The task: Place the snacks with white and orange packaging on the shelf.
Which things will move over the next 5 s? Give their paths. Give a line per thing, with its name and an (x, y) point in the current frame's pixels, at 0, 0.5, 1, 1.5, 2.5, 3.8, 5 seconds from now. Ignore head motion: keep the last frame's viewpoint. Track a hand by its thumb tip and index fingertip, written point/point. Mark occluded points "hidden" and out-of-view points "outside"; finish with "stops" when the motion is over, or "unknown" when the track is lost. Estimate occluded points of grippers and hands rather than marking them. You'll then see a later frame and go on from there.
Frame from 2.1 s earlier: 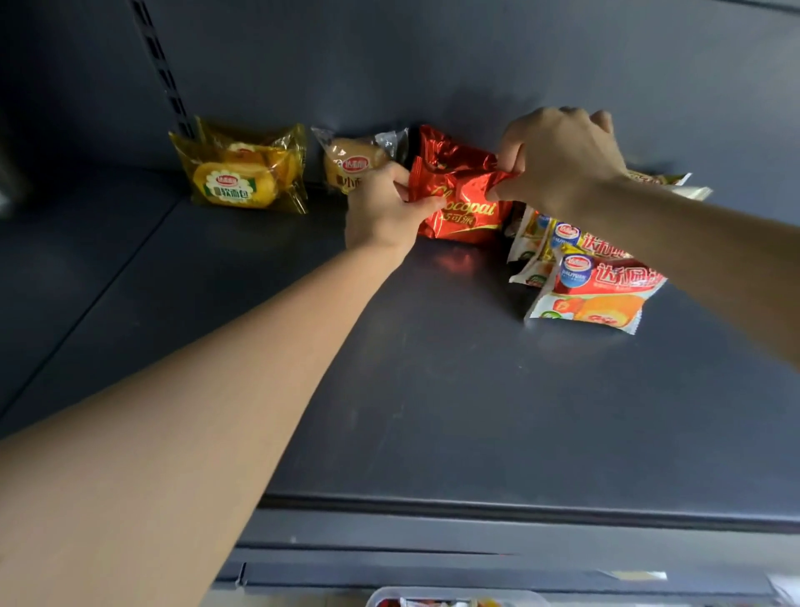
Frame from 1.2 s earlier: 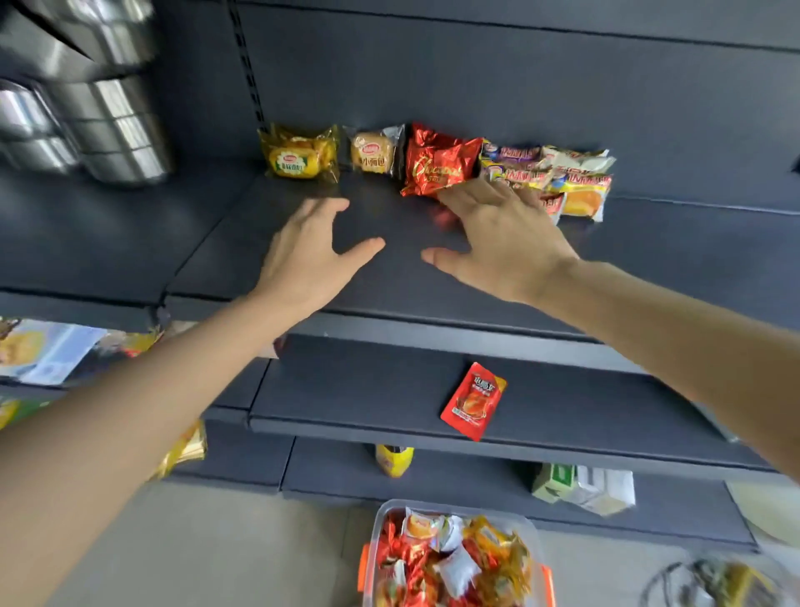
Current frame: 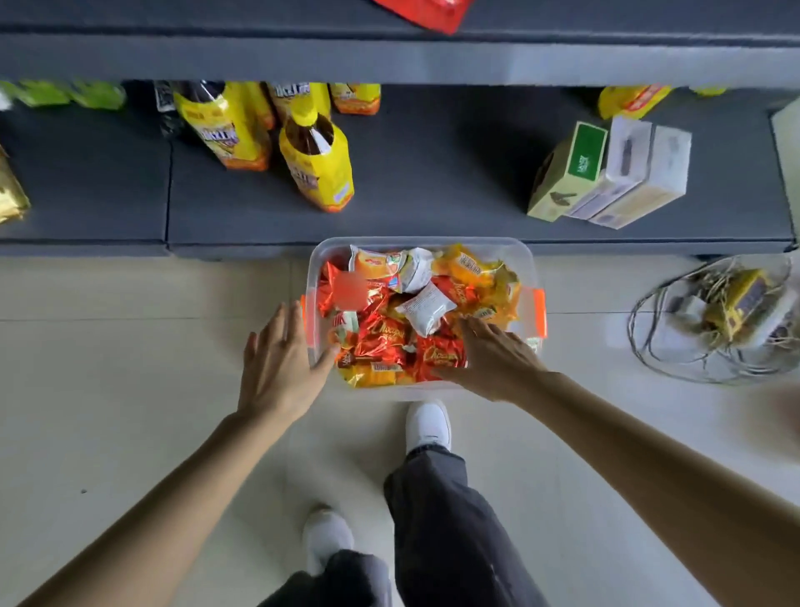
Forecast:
white and orange pie packet with red top: (426, 308) (426, 308) (419, 309) (338, 338) (190, 341) hidden hidden
left hand: (337, 340)/(292, 296) (366, 329)/(342, 298) (383, 295)/(382, 272) (334, 339)/(336, 323) (178, 346)/(170, 314) unknown
right hand: (425, 369)/(453, 312) (413, 335)/(428, 284) (438, 307)/(412, 303) (364, 303)/(355, 309) (358, 325)/(365, 289) unknown

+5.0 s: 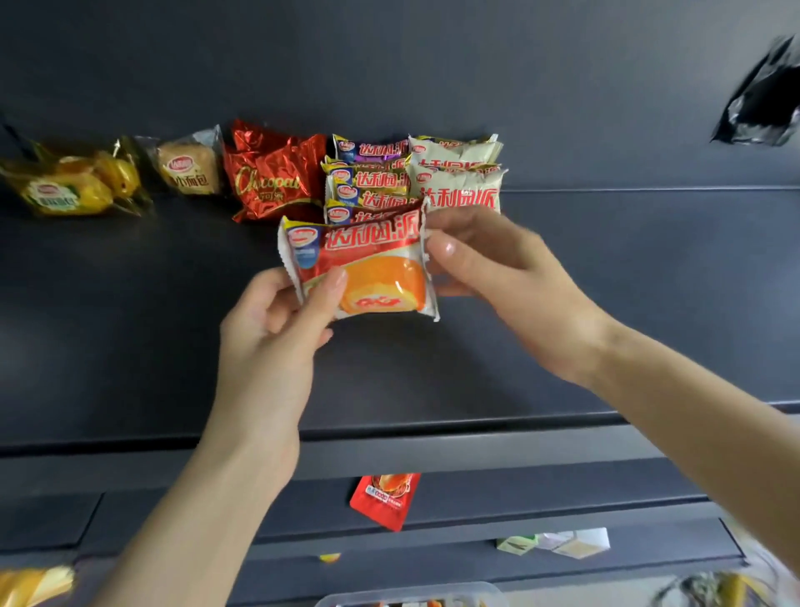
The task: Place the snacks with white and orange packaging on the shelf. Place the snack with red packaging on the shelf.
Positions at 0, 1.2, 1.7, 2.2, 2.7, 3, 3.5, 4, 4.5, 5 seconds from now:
white and orange pie packet with red top: (362, 265) (474, 234) stops
left hand: (338, 277)/(337, 265) (360, 279)/(349, 272) (382, 569)/(357, 453) outside outside outside outside outside outside outside
right hand: (428, 248)/(423, 230) (497, 247)/(537, 210) (464, 530)/(476, 398) outside outside outside outside outside outside outside

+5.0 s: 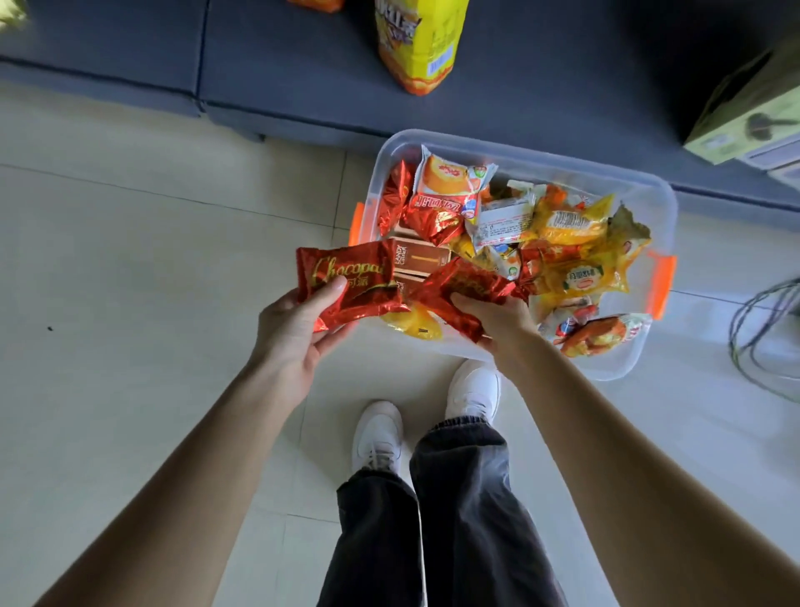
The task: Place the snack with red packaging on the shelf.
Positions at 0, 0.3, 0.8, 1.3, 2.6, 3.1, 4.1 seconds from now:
red Chocopai packet: (349, 283) (316, 308) hidden hidden hidden hidden hidden
red Chocopai packet: (460, 295) (536, 304) hidden hidden hidden hidden hidden
left hand: (344, 281)/(338, 282) (308, 312)/(306, 292) unknown
right hand: (448, 296)/(472, 294) (550, 327)/(537, 290) unknown

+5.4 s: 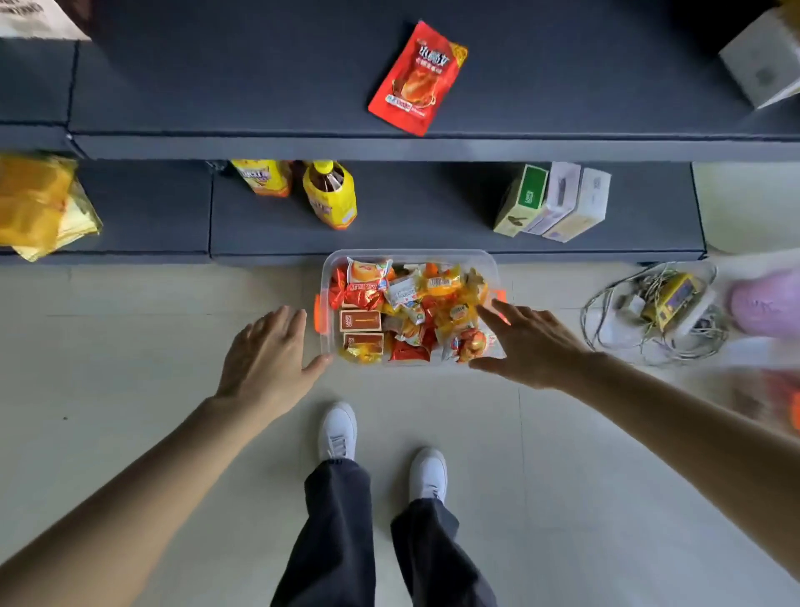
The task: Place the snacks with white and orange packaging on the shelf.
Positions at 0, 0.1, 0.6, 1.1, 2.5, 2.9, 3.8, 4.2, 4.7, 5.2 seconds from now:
cream and orange pie packet: (471, 344) (471, 344) (471, 344) (470, 344) (381, 344) (407, 285) hidden hidden hidden hidden
white and orange pie packet with red top: (450, 345) (450, 345) (450, 345) hidden (451, 337) (462, 307) hidden hidden outside outside
left hand: (328, 349)/(296, 307) (335, 351)/(306, 313) (344, 373)/(324, 353) (404, 368)/(389, 341) (380, 351)/(373, 345) (402, 282)/(406, 269) unknown
right hand: (464, 359)/(474, 296) (466, 367)/(475, 310) (480, 357)/(477, 324) (472, 336)/(474, 329) (463, 318)/(459, 313) (473, 264)/(470, 267) unknown

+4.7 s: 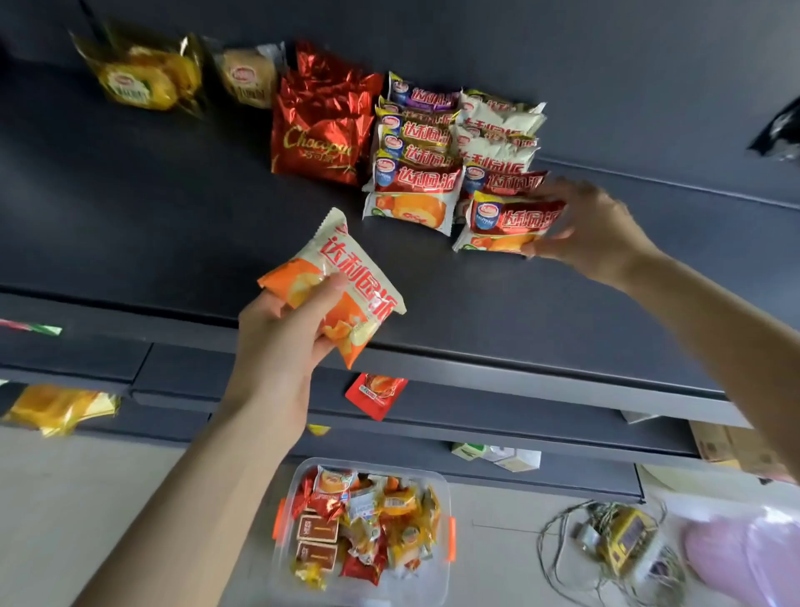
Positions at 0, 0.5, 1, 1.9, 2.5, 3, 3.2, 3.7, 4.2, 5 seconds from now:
cream and orange pie packet: (338, 287) (376, 273) (392, 232) (410, 220) (406, 230) (407, 231) (407, 231) (413, 216) stops
white and orange pie packet with red top: (508, 225) (502, 230) (504, 233) (504, 233) (504, 233) (496, 238) (499, 239) (507, 226) (506, 227) (506, 235)
left hand: (339, 278)/(332, 263) (374, 277)/(354, 265) (381, 248)/(370, 219) (387, 232)/(379, 212) (368, 253)/(342, 227) (394, 243)/(353, 218) (416, 234)/(378, 214) (415, 233)/(376, 197) (412, 219)/(385, 202) (391, 287)/(324, 225)
right hand: (516, 250)/(520, 194) (515, 230)/(537, 228) (495, 255)/(501, 259) (431, 257)/(442, 232) (436, 253)/(450, 243) (482, 227)/(513, 237) (488, 241)/(515, 233) (498, 247)/(535, 218) (499, 244)/(531, 220) (479, 325)/(551, 258)

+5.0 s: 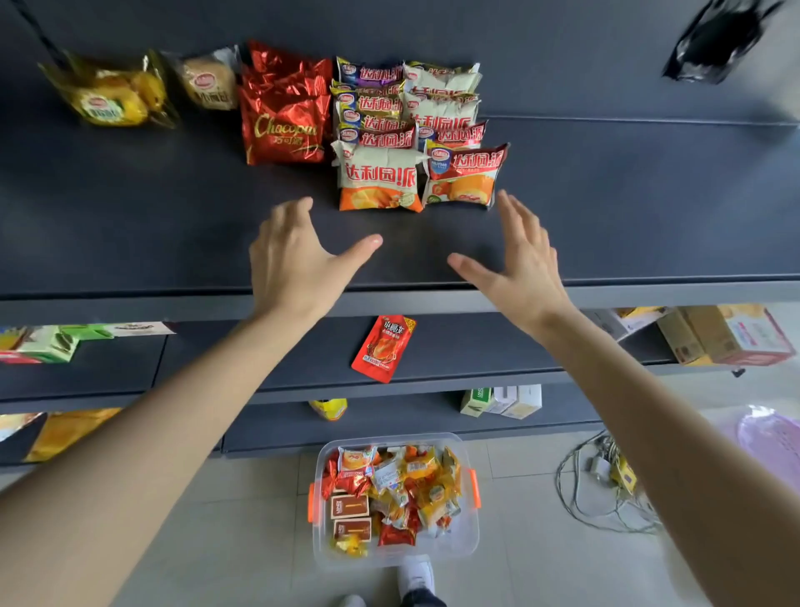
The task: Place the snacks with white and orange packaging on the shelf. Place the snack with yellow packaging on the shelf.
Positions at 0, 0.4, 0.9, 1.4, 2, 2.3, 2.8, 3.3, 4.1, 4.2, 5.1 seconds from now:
yellow bread packet: (350, 546) (350, 546) (350, 546) (350, 546) (341, 533) (329, 535) (293, 559) (343, 524) (338, 525) (338, 524) (265, 540)
yellow bread packet: (420, 466) (420, 466) (420, 466) (420, 466) (420, 466) (420, 466) (420, 466) (420, 466) (416, 466) (416, 462) (338, 500)
left hand: (374, 231)/(306, 193) (371, 391)/(320, 325) (331, 515)/(296, 484) (317, 543)/(293, 525) (298, 563)/(283, 556) (305, 533)/(307, 543) (282, 548)/(291, 560) (339, 537)/(341, 535) (346, 519)/(344, 518) (345, 518)/(344, 518) (266, 533)/(254, 529)
right hand: (453, 250)/(503, 185) (381, 427)/(399, 328) (395, 527)/(413, 468) (349, 564)/(364, 515) (354, 526)/(353, 530) (345, 524)/(341, 529) (339, 523)/(336, 531) (345, 512)/(352, 509) (419, 476)/(419, 451) (416, 472)/(421, 450) (327, 505)/(315, 502)

